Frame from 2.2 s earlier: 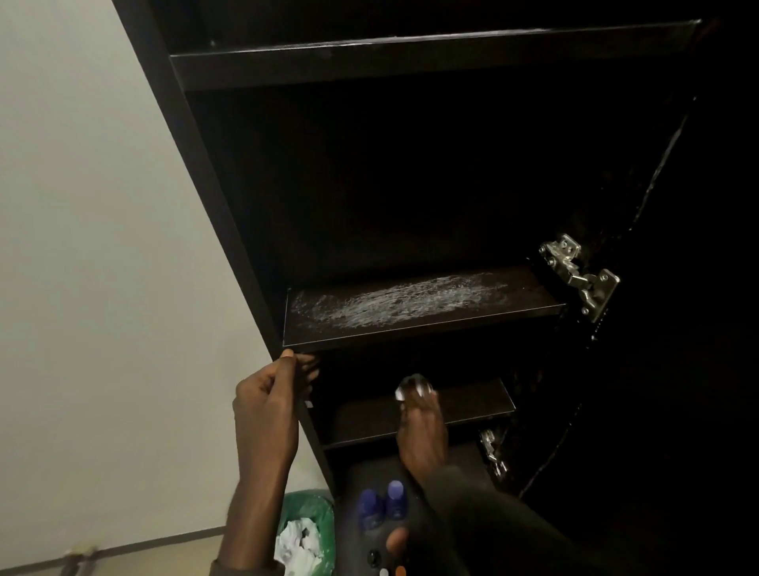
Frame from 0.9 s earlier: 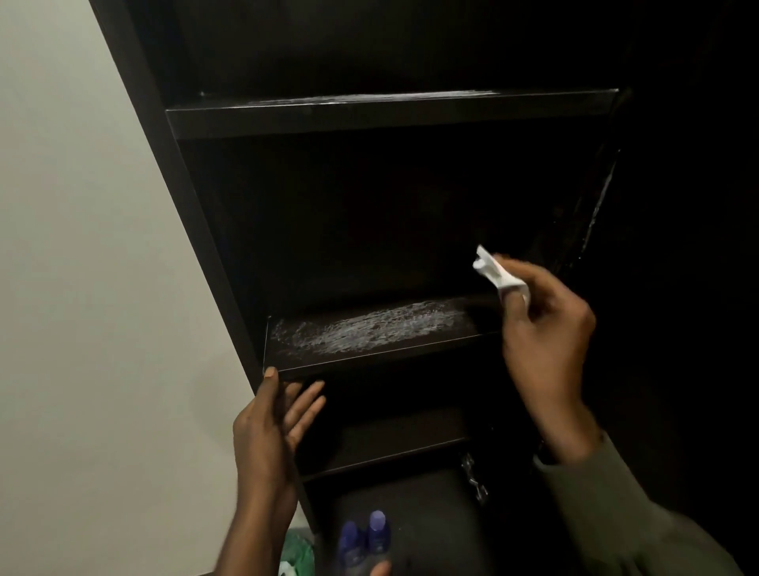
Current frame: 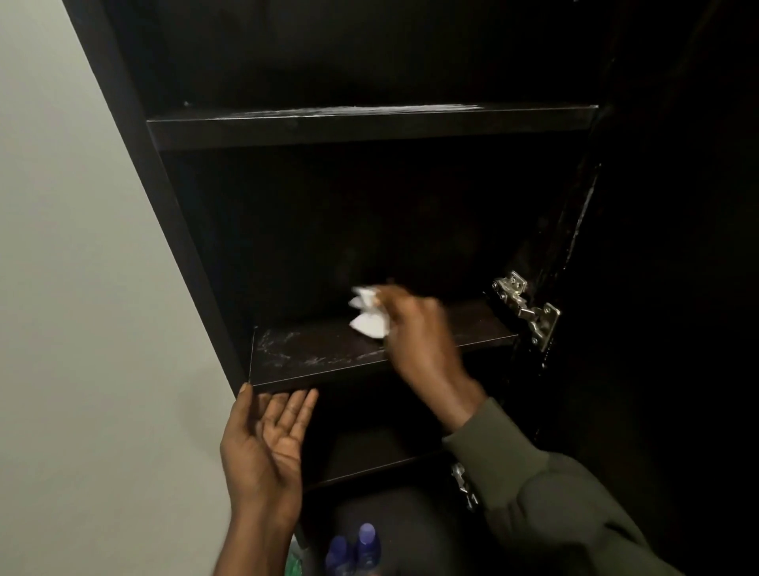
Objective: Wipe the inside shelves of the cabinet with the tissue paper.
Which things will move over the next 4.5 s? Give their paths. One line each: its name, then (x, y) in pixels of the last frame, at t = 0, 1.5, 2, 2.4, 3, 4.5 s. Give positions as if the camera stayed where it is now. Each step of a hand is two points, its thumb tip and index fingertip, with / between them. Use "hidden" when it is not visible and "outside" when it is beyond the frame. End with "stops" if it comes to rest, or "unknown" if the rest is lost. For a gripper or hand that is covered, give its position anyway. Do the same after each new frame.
white tissue paper: (369, 314) (500, 278) (501, 294) (483, 277) (501, 258) hidden
left hand: (253, 384)/(274, 370) (255, 390)/(268, 390) stops
right hand: (391, 313)/(367, 286) (496, 312)/(494, 286) (498, 324)/(496, 332) (491, 300)/(484, 303) (503, 285)/(488, 284) (514, 305)/(495, 302)

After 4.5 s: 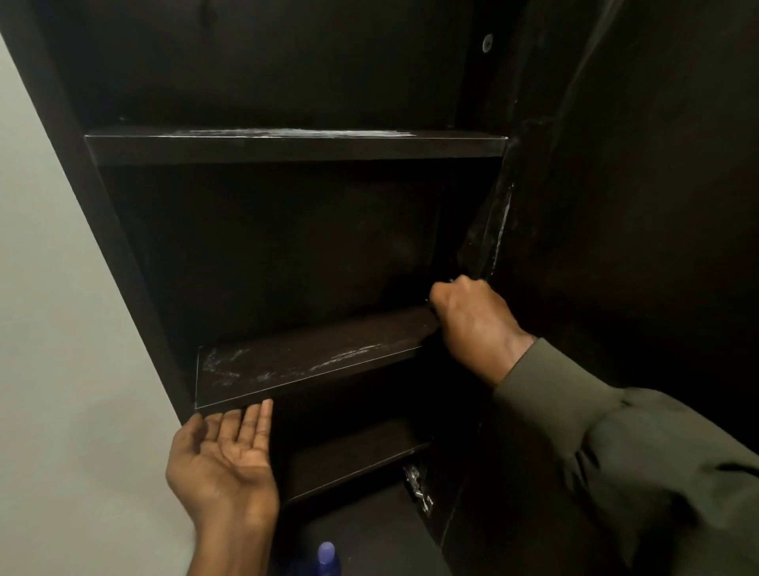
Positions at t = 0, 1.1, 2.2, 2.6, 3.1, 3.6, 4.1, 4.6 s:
white tissue paper: hidden hidden (399, 326) (232, 367) (308, 343) (238, 313) (208, 382) (203, 355)
left hand: (205, 418)/(215, 417) (205, 416)/(212, 420) (202, 415)/(216, 417) (200, 413)/(226, 395) (200, 413)/(220, 405) (198, 414)/(216, 411) (198, 415)/(221, 403) (198, 417)/(218, 416)
right hand: (453, 308)/(436, 306) (415, 320)/(410, 322) (422, 356)/(397, 327) (270, 378)/(234, 351) (327, 370)/(301, 337) (269, 319)/(243, 294) (226, 376)/(198, 380) (224, 345)/(212, 348)

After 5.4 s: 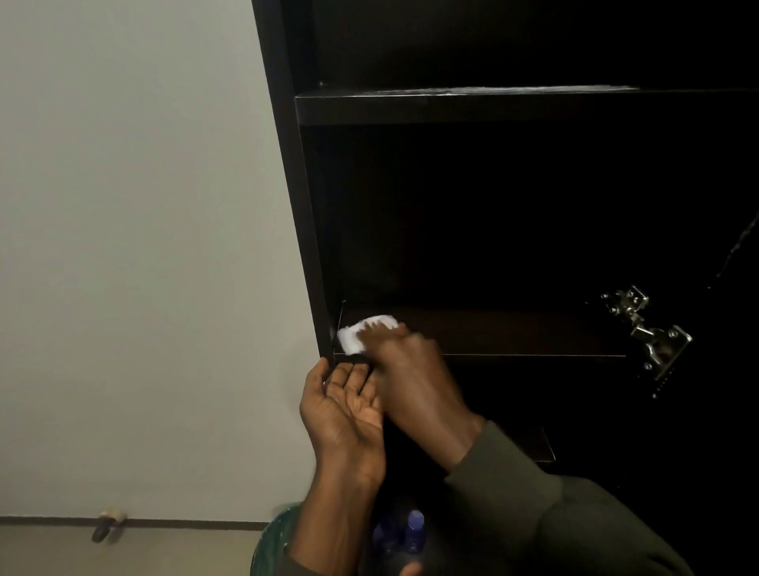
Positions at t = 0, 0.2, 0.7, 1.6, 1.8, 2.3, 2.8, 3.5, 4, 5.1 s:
white tissue paper: (362, 334) (371, 340) (518, 317) (547, 323) (436, 322) (376, 274) (348, 362) (416, 323) (537, 313) (354, 382)
left hand: (332, 358)/(358, 350) (328, 360)/(357, 355) (330, 361)/(350, 364) (329, 358)/(350, 364) (331, 359)/(350, 365) (329, 358)/(350, 363) (324, 359)/(360, 346) (327, 358)/(357, 354) (329, 359)/(351, 362) (346, 359)/(353, 355)
right hand: (375, 352)/(353, 332) (398, 342)/(367, 323) (496, 332)/(510, 309) (540, 336)/(556, 311) (424, 332)/(441, 301) (393, 288)/(381, 265) (354, 382)/(333, 358) (382, 355)/(401, 307) (501, 331)/(539, 302) (373, 378)/(337, 361)

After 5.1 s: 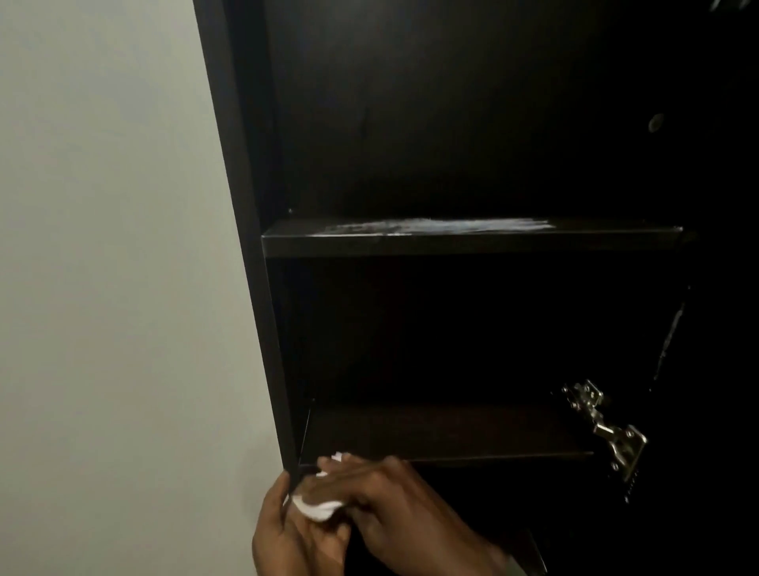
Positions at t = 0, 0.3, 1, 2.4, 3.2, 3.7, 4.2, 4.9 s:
white tissue paper: (318, 501) (422, 404) (557, 195) (349, 210) (283, 203) (282, 216) (572, 203) (588, 202)
left hand: (311, 471)/(320, 462) (291, 437)/(325, 396) (293, 210)/(323, 204) (219, 225)/(318, 222) (204, 228)/(312, 206) (199, 234)/(307, 225) (208, 238)/(298, 251) (195, 252)/(288, 244)
right hand: (338, 496)/(300, 478) (423, 402)/(395, 384) (570, 198)/(549, 200) (308, 207)/(341, 217) (253, 207)/(266, 208) (281, 226)/(270, 224) (553, 191)/(558, 214) (550, 188)/(543, 213)

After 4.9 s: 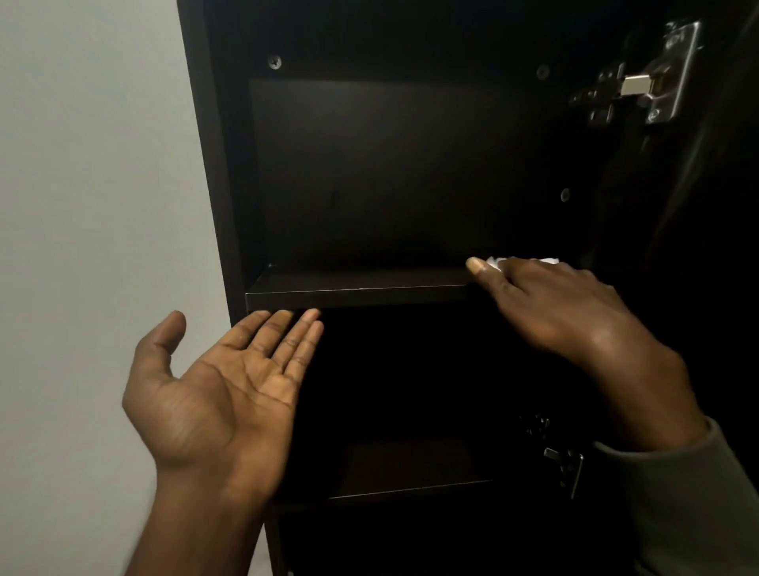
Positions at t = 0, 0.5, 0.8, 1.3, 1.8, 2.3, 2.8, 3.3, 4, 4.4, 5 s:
white tissue paper: (508, 262) (256, 275) (465, 259) (522, 262) (311, 267) (266, 266) (268, 266) (315, 271) (321, 268) (380, 268) (473, 268)
left hand: (191, 314)/(267, 300) (161, 353)/(252, 338) (221, 336)/(263, 313) (201, 312)/(278, 310) (209, 305)/(279, 292) (207, 301)/(282, 290) (209, 310)/(279, 298) (193, 369)/(283, 337) (201, 311)/(276, 305) (199, 307)/(278, 308) (204, 313)/(274, 295)
right hand: (475, 254)/(479, 269) (203, 276)/(256, 290) (428, 254)/(457, 265) (472, 262)/(510, 311) (296, 279)/(308, 258) (272, 266)/(261, 266) (259, 273)/(258, 272) (302, 285)/(304, 287) (288, 273)/(312, 271) (418, 259)/(429, 259) (432, 284)/(456, 271)

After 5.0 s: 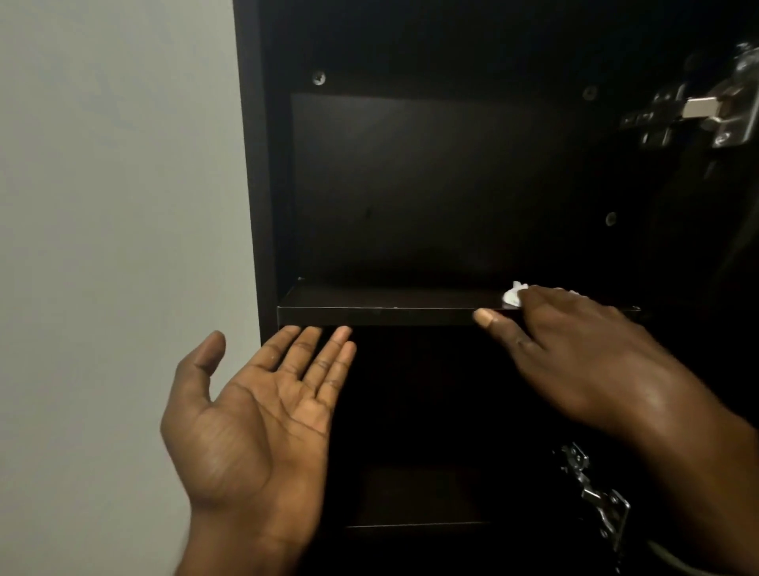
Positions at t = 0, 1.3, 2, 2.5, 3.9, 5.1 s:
white tissue paper: (517, 295) (340, 294) (538, 281) (289, 290) (504, 89) (517, 110)
left hand: (234, 330)/(304, 313) (229, 333)/(299, 327) (216, 329)/(289, 314) (221, 331)/(306, 307) (286, 166)/(272, 54) (282, 168)/(269, 61)
right hand: (474, 310)/(495, 296) (328, 316)/(332, 299) (542, 288)/(543, 290) (280, 306)/(295, 317) (502, 116)/(509, 102) (525, 118)/(526, 113)

